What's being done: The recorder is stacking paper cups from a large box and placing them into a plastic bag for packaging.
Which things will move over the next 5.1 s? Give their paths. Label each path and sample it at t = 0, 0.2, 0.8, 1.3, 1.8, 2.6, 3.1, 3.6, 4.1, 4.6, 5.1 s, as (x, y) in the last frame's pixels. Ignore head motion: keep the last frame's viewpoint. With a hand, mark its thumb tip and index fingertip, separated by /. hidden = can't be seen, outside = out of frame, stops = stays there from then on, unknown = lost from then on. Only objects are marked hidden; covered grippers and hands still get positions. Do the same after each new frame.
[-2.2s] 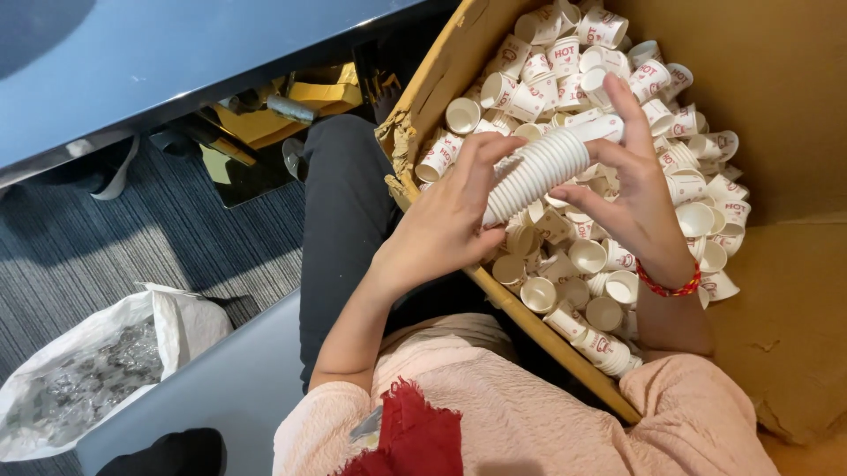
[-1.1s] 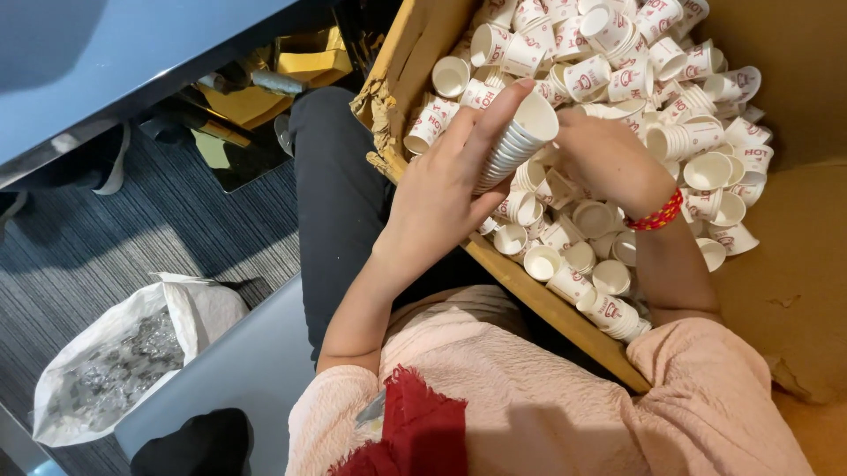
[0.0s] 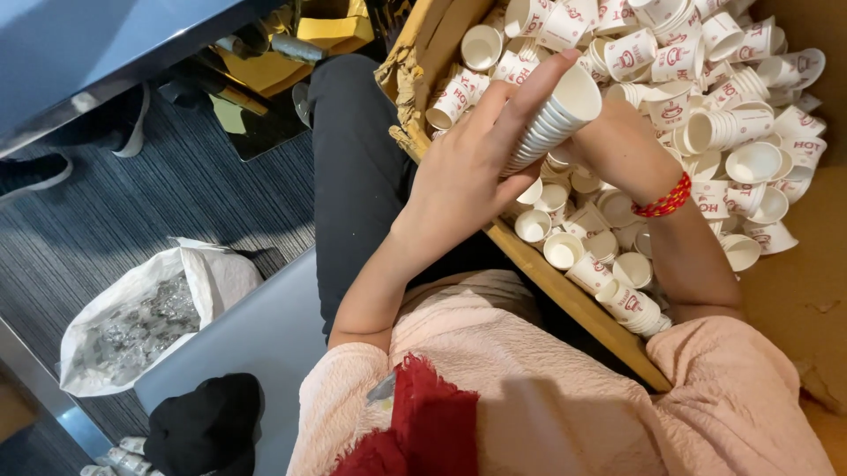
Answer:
tall stack of white paper cups: (553, 119) (554, 120) (555, 130) (569, 153) (587, 153) (466, 98) (456, 102) (453, 100) (486, 106) (535, 57) (499, 102)
short stack of printed paper cups: hidden (557, 178) (724, 70) (655, 139) hidden hidden hidden hidden hidden hidden hidden
left hand: (537, 166)/(552, 71) (540, 165)/(560, 62) (537, 176)/(565, 68) (527, 200)/(589, 100) (540, 206)/(549, 83) (407, 46)/(478, 33) (394, 54)/(457, 4) (392, 54)/(453, 5) (472, 83)/(472, 21) (558, 73)/(533, 8) (519, 80)/(496, 17)
right hand: (563, 146)/(559, 128) (554, 165)/(546, 144) (731, 66)/(722, 53) (649, 130)/(640, 107) (636, 137)/(595, 114) (520, 187)/(547, 192) (526, 190)/(526, 207) (519, 183)/(514, 198) (514, 200)/(519, 218) (524, 185)/(535, 199) (529, 186)/(538, 190)

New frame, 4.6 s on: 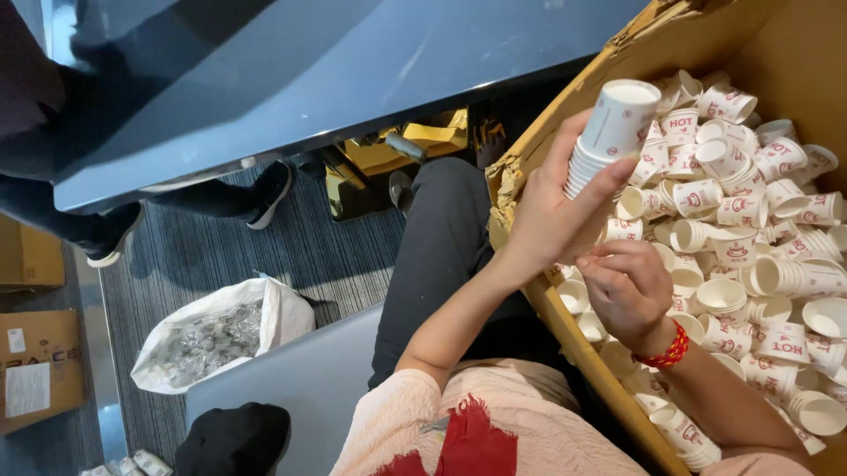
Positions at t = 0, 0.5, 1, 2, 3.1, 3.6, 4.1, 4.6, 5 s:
tall stack of white paper cups: (602, 156) (568, 184) (571, 192) (572, 183) (581, 182) (587, 171) (587, 169) stops
left hand: (619, 167)/(604, 123) (588, 169)/(575, 125) (571, 152)/(562, 120) (569, 153)/(554, 130) (620, 170)/(589, 102) (622, 176)/(597, 102) (620, 175)/(600, 100) stops
right hand: (578, 256)/(588, 266) (583, 257)/(591, 259) (600, 264)/(603, 268) (611, 247)/(622, 250) (569, 266)/(585, 261) (562, 265)/(574, 252) (566, 261)/(574, 240) stops

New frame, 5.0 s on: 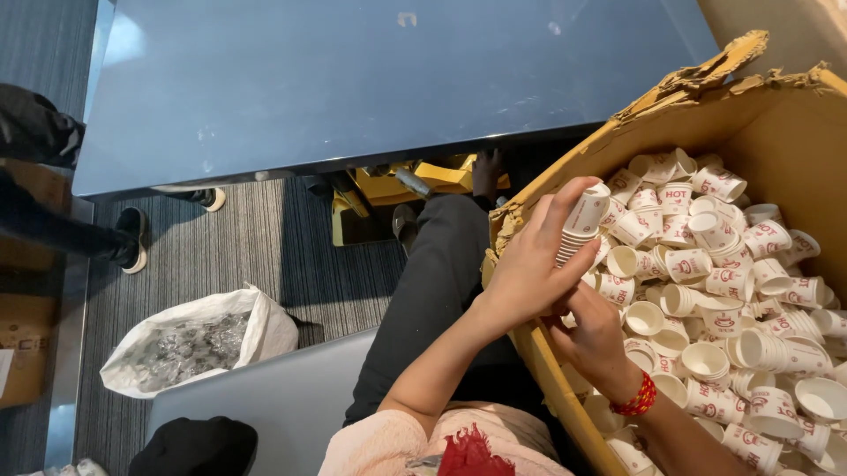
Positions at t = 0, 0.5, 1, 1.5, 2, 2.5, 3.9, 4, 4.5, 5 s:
tall stack of white paper cups: (578, 231) (563, 239) (558, 242) (554, 240) (553, 241) (550, 243) stops
left hand: (595, 245)/(587, 177) (564, 218)/(517, 176) (563, 221)/(514, 177) (559, 222)/(510, 176) (559, 222)/(509, 178) (558, 226)/(510, 179) stops
right hand: (549, 314)/(556, 300) (631, 298)/(637, 311) (619, 305)/(624, 323) (610, 306)/(613, 320) (610, 305)/(606, 312) (600, 305)/(594, 310) (582, 298)/(582, 291) (580, 298)/(582, 290) (577, 298)/(581, 282) (573, 298)/(586, 280)

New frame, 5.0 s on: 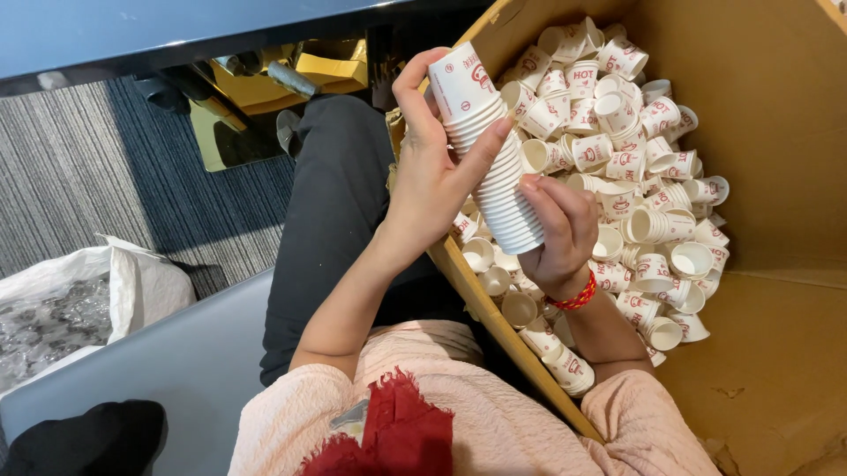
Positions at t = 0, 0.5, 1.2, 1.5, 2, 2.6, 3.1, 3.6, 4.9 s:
tall stack of white paper cups: (490, 149) (489, 150) (487, 153) (488, 154) (488, 155) (489, 156) (489, 156) (492, 160) (490, 172)
left hand: (504, 123)/(440, 59) (506, 127)/(442, 59) (507, 129)/(444, 58) (507, 131)/(445, 57) (482, 112)/(447, 57) (484, 115)/(451, 57) (481, 112)/(454, 55) (488, 120)/(465, 59) (508, 129)/(447, 43)
right hand: (512, 205)/(528, 183) (503, 202)/(523, 179) (497, 206)/(515, 173) (495, 206)/(515, 173) (494, 205)/(509, 166) (496, 205)/(506, 159) (496, 209)/(508, 161) (494, 210)/(508, 158) (471, 239)/(500, 194)

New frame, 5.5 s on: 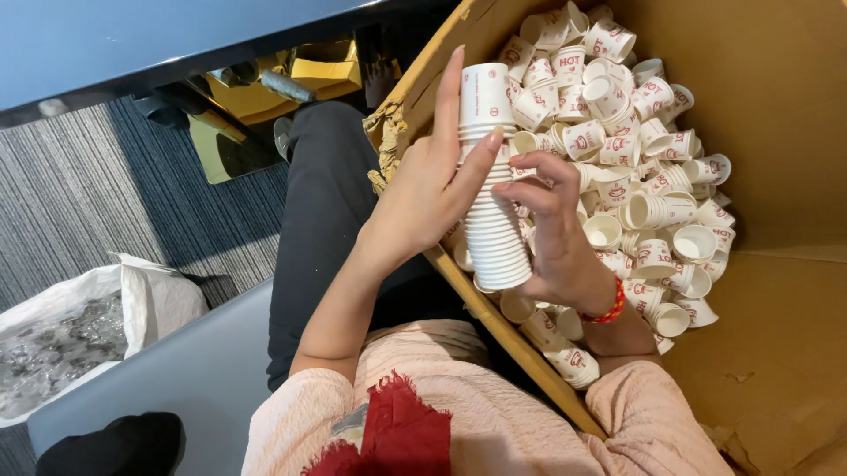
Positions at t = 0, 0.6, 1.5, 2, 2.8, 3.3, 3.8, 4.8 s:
tall stack of white paper cups: (491, 182) (495, 213) (432, 223) hidden hidden hidden hidden outside
few nested paper cups: (486, 99) (496, 66) (575, 83) stops
left hand: (489, 136)/(452, 55) (508, 142)/(458, 45) (445, 210)/(502, 177) unknown
right hand: (477, 264)/(505, 182) (492, 267)/(520, 187) (497, 279)/(512, 270) (458, 273)/(461, 249) (537, 248)/(527, 237) (613, 228)/(613, 224) (578, 256)/(582, 259) unknown

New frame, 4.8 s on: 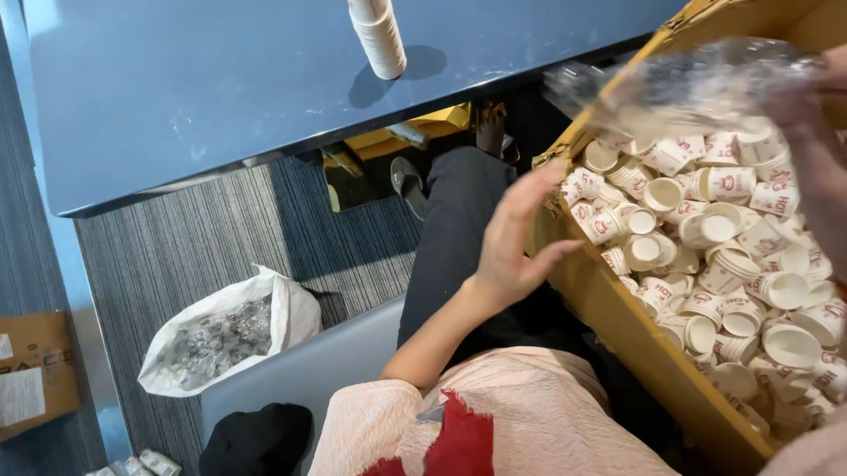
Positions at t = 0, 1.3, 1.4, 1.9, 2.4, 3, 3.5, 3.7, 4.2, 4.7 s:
tall stack of white paper cups: (379, 33) (379, 33) (379, 33) (379, 33) (379, 33) (393, 190) (491, 222) (534, 235) (537, 236) (504, 238)
clear plastic sleeve bag: hidden (510, 209) (521, 138) outside (366, 19) (389, 197) (489, 225) (530, 227) (536, 222) (506, 244)
left hand: (583, 247)/(557, 181) (448, 143)/(454, 136) (423, 111)/(428, 105) outside (354, 52)/(350, 54) (402, 98)/(383, 95) (471, 222)/(469, 216) (484, 229)/(461, 194) (551, 265)/(487, 173) (521, 221)/(485, 200)

